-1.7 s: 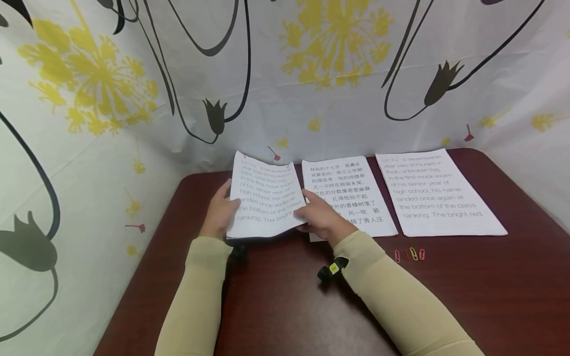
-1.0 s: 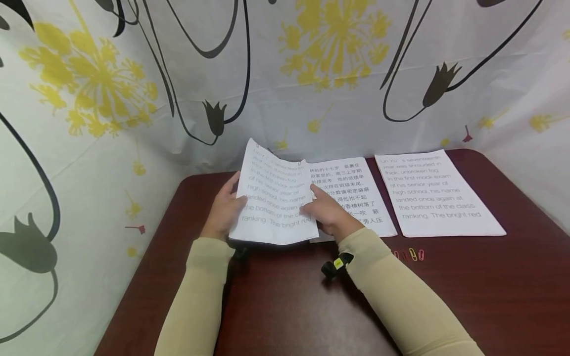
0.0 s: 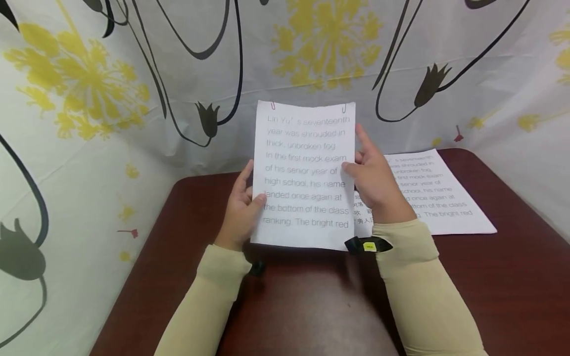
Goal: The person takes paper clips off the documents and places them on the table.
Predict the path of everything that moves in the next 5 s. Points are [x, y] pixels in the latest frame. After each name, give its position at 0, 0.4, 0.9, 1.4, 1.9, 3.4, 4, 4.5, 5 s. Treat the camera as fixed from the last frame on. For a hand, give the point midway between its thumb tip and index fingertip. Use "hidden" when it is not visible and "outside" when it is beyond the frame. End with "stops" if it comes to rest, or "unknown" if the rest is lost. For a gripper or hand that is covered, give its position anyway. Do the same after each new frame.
stack of white sheets with English text: [304, 175] [314, 173] [320, 168] [325, 173] [329, 181] [329, 187] stops
green paper clip: [345, 108] [355, 98] [362, 92] [367, 96] [372, 109] [371, 125] stops
red paper clip: [273, 106] [275, 104] [276, 100] [278, 107] [285, 117] [288, 131] stops
left hand: [263, 177] [271, 177] [274, 150] [279, 146] [285, 154] [287, 160] stops
right hand: [356, 143] [369, 135] [376, 132] [381, 130] [382, 127] [381, 126] [377, 120] [373, 123] [372, 122]

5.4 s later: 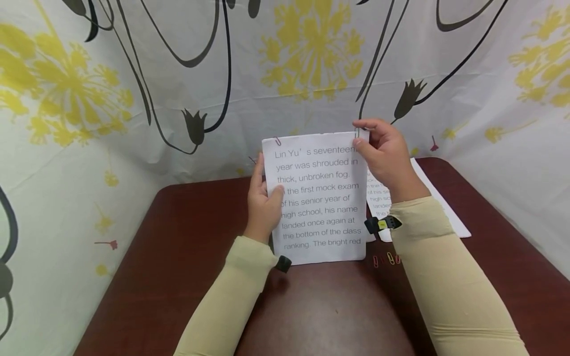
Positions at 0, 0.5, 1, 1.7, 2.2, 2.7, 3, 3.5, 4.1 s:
green paper clip: [357, 133] [357, 129] [362, 122] [372, 122] [372, 135] [373, 145] [376, 156] [385, 172] [395, 192]
right hand: [358, 131] [358, 128] [364, 121] [372, 122] [372, 134] [376, 145] [380, 156] [388, 174] [399, 194]

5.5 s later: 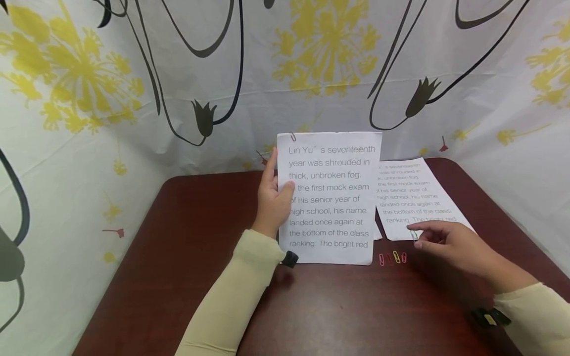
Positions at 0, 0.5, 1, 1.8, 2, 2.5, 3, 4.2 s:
green paper clip: [415, 235] [415, 244] [414, 251] [412, 255] stops
right hand: [418, 237] [417, 246] [416, 254] [415, 256] [415, 248] [398, 199] [364, 166] [309, 137]

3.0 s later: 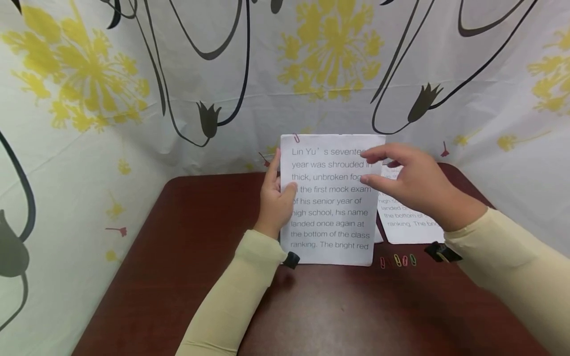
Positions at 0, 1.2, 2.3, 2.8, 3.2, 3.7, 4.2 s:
right hand: [368, 169] [313, 139] [304, 140] [303, 139] [303, 138] [304, 135] [304, 133]

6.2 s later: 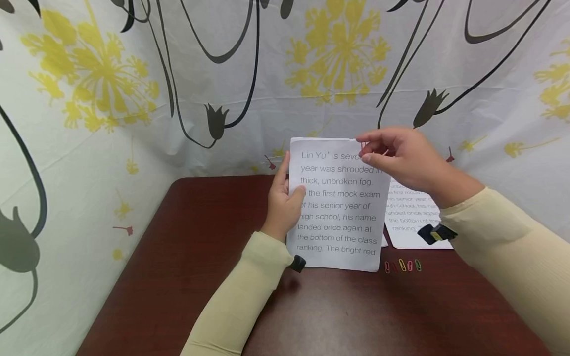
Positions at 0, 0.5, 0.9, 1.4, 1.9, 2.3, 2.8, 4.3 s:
red paper clip: [363, 148] [383, 161] [398, 167] [413, 175] [429, 190] [424, 207] [421, 224] [426, 252]
right hand: [364, 148] [385, 163] [400, 170] [416, 177] [430, 193] [427, 210] [425, 226] [428, 254]

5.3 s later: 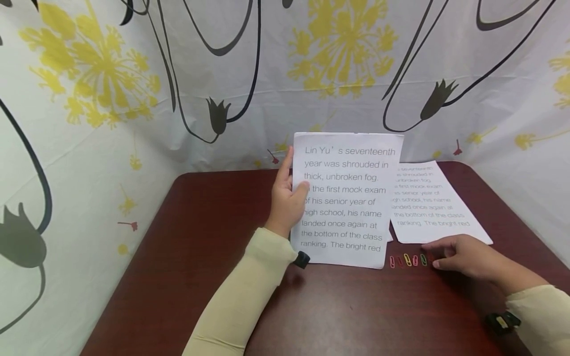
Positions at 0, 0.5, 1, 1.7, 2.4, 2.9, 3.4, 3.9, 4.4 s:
stack of white sheets with English text: [343, 200] [343, 198] [344, 196] [339, 191] [337, 190] [330, 184] [318, 183] [300, 195] [282, 205]
left hand: [304, 164] [304, 163] [302, 162] [293, 157] [288, 160] [290, 187] [282, 205] [267, 206] [250, 213]
right hand: [433, 258] [419, 207] [398, 199] [393, 214] [395, 209] [385, 200] [365, 193] [342, 196] [322, 202]

